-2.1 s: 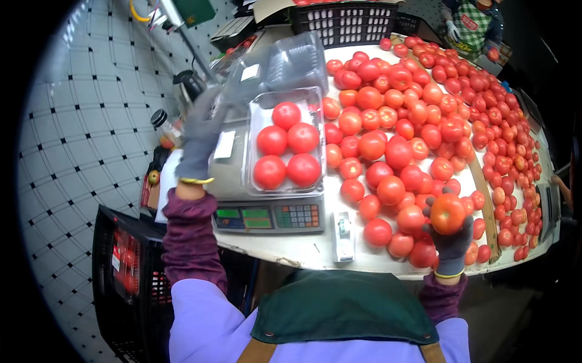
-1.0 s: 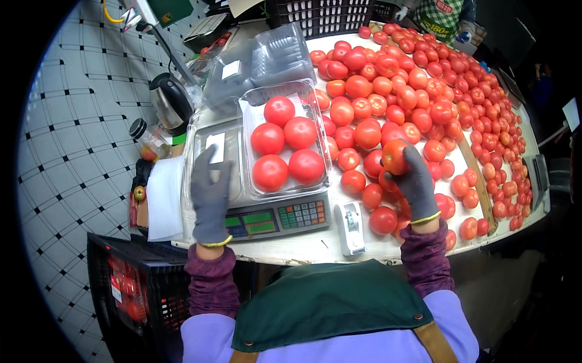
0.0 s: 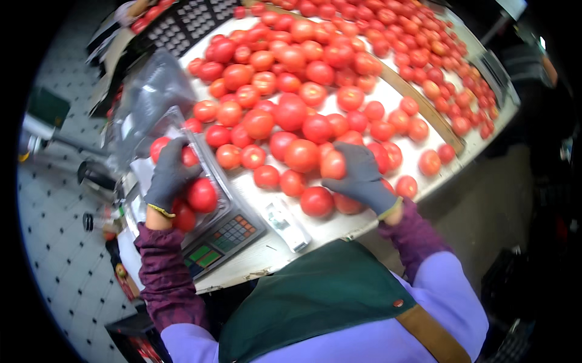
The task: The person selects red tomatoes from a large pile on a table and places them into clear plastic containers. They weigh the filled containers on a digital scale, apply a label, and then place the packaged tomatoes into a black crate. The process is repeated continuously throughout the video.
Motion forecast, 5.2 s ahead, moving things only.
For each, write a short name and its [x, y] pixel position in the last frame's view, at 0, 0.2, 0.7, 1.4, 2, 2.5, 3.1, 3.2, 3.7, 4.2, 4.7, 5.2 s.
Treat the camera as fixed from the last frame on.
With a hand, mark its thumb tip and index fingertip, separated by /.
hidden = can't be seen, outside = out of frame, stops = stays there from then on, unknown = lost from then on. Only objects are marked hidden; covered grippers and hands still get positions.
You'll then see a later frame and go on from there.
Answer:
red tomato: [188, 155] [129, 168] [176, 180] [377, 162] [377, 162] [377, 162] [377, 162] [377, 162] [375, 159] [381, 151] [390, 154] [390, 154]
yellowish-orange tomato: [335, 164] [281, 156] [173, 172] [173, 172] [183, 154] [300, 191] [376, 164] [426, 111] [435, 91] stops
left hand: [199, 166]/[189, 142] [107, 165]/[121, 150] [104, 238]/[112, 179] [140, 211]/[133, 200] [194, 172]/[178, 131] [304, 232]/[276, 174] [311, 201]/[310, 183] [306, 198]/[304, 182] [320, 211]/[309, 188] [349, 186]/[347, 164] [320, 161]/[325, 141] [350, 188]/[349, 166]
right hand: [326, 178]/[333, 145] [290, 158]/[280, 125] [180, 152]/[171, 141] [280, 167]/[270, 166] [290, 178]/[283, 178] [323, 172]/[295, 163] [402, 154]/[381, 153] [448, 119]/[431, 112] [368, 172]/[370, 143] [387, 161]/[388, 140] [377, 174]/[388, 143] [407, 153]/[397, 148]

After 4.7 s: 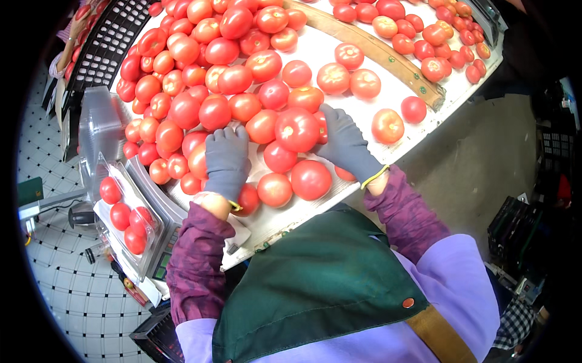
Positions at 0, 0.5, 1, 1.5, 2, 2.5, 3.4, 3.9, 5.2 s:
red tomato: [321, 127] [341, 129] [234, 179] [111, 212] [123, 199] stops
red tomato: [140, 220] [140, 220] [140, 220] [140, 220] [140, 220] [140, 220] [140, 220] [141, 218] [144, 277]
left hand: [242, 152]/[240, 130] [272, 181]/[265, 156] [244, 185]/[234, 168] [191, 253]/[193, 239] [151, 301]/[154, 293] [134, 288]/[132, 286] [125, 217]/[117, 207] [151, 227]/[137, 204] [131, 282]/[132, 260]
right hand: [313, 151]/[323, 109] [341, 121]/[334, 114] [259, 178]/[246, 141] [128, 216]/[97, 202] [182, 167]/[184, 157] [201, 182]/[200, 176] [395, 126]/[401, 117] [383, 64]/[363, 61] [237, 179]/[221, 160]

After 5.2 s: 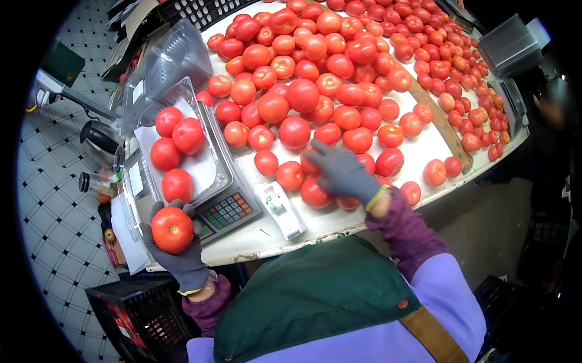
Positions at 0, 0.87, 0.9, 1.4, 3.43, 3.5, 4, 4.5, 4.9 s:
red tomato: [188, 135] [188, 135] [188, 135] [188, 135] [188, 135] [188, 135] [188, 135] [188, 135] [190, 155]
red tomato: [172, 229] [184, 253] [185, 254] [276, 214] [316, 193] stops
light red tomato: hidden [218, 143] [206, 149] [165, 214] stops
left hand: [143, 228]/[158, 204] [152, 258]/[167, 233] [154, 259]/[169, 233] [241, 264]/[227, 223] [198, 241]/[190, 218] [210, 252]/[209, 234] [279, 253]/[288, 252] [312, 228]/[319, 232] [173, 186]/[169, 175]
right hand: [321, 171]/[313, 149] [213, 167]/[205, 123] [203, 175]/[190, 130] [278, 199]/[260, 199] [272, 162]/[274, 171] [293, 189]/[295, 193] [312, 243]/[311, 237] [349, 279]/[347, 276] [249, 244]/[252, 242]

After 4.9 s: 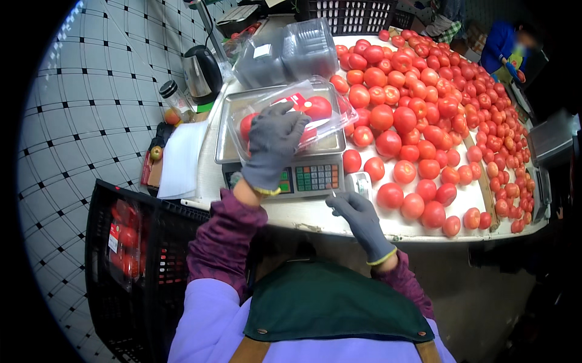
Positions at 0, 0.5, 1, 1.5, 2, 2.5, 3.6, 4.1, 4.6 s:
clear plastic clamshell container: [293, 118] [287, 120] [278, 87] [292, 113] [108, 209] [144, 256] hidden hidden hidden
red tomato: [298, 134] [299, 136] [263, 148] [213, 167] [155, 192] [167, 265] hidden hidden hidden
light red tomato: [264, 151] [264, 152] [260, 114] [299, 138] [121, 246] [154, 287] hidden hidden hidden
clear plastic clamshell container: hidden hidden hidden hidden hidden [252, 52] [271, 46] [280, 109] [287, 106]
white liner sheet: hidden hidden hidden [141, 161] [141, 161] [141, 161] [165, 100] [294, 103] [303, 103]
left hand: [303, 125]/[300, 117] [258, 171]/[252, 134] [240, 114]/[241, 103] [264, 132]/[245, 128] [88, 256]/[86, 234] [140, 274]/[128, 261] [167, 107]/[169, 110] [310, 114]/[305, 110] [303, 139]/[310, 103]
right hand: [337, 205]/[334, 208] [327, 192]/[328, 199] [293, 108]/[297, 116] [354, 75]/[339, 81] [158, 130]/[155, 124] [231, 87]/[230, 79] [305, 63]/[309, 59] [297, 164]/[305, 145] [326, 168]/[333, 146]

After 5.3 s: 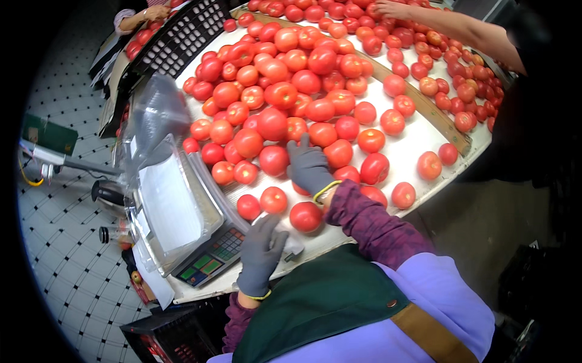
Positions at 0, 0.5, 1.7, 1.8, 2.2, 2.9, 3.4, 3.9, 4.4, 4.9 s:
red tomato: hidden hidden [270, 187] [269, 191] [226, 229] [167, 236] [171, 231] stops
red tomato: hidden hidden [347, 73] [345, 82] [288, 167] [188, 220] stops
orange-red tomato: hidden hidden hidden hidden hidden hidden hidden hidden [261, 131] [202, 227]
left hand: [285, 233]/[276, 217] [296, 223]/[289, 210] [261, 185]/[278, 177] [250, 184]/[278, 174] [250, 233]/[231, 206] [195, 245]/[182, 233] [213, 224]/[203, 216] [269, 204]/[265, 196] [263, 191]/[255, 176] [213, 236]/[204, 214]
right hand: [297, 162]/[295, 146] [328, 154]/[331, 140] [343, 84]/[348, 64] [342, 80]/[340, 74] [283, 161]/[274, 152] [249, 141]/[248, 127] [243, 83]/[242, 79] [281, 63]/[280, 55] [277, 112]/[269, 92] [295, 123]/[294, 103]

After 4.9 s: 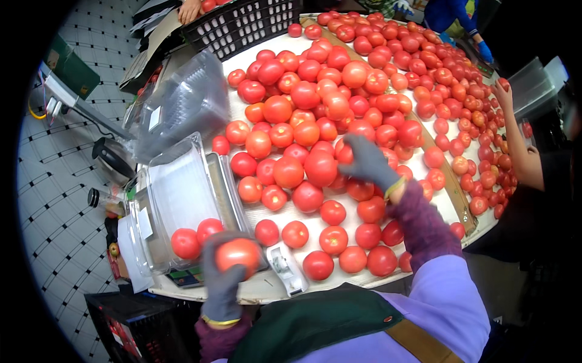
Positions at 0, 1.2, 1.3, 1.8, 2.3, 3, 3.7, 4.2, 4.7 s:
orange-red tomato: [237, 257] [153, 223] [153, 223] [183, 210] [180, 201] stops
red tomato: [346, 151] [366, 147] [366, 148] [351, 148] [357, 158] stops
small red tomato: [295, 234] [295, 234] [295, 234] [295, 234] [295, 234] [203, 202] [205, 221] stops
light red tomato: hidden hidden hidden hidden [440, 177] [440, 177] [440, 177] [411, 214] [265, 248]
small pinkish-red tomato: [457, 231] [457, 231] [457, 231] [457, 231] [457, 231] [457, 231] [457, 231] [457, 231] [465, 213]
left hand: [244, 266]/[233, 235] [168, 227]/[148, 205] [165, 227]/[145, 207] [182, 211]/[178, 194] [187, 206]/[176, 191] [222, 212]/[209, 187] [316, 256]/[322, 237] [354, 234]/[361, 227] [257, 242]/[255, 218]
right hand: [342, 166]/[347, 145] [375, 140]/[361, 135] [378, 139]/[360, 132] [352, 148]/[358, 125] [316, 245]/[311, 224] [345, 225]/[330, 230] [428, 226]/[440, 217] [405, 215]/[414, 187] [454, 211]/[467, 206]

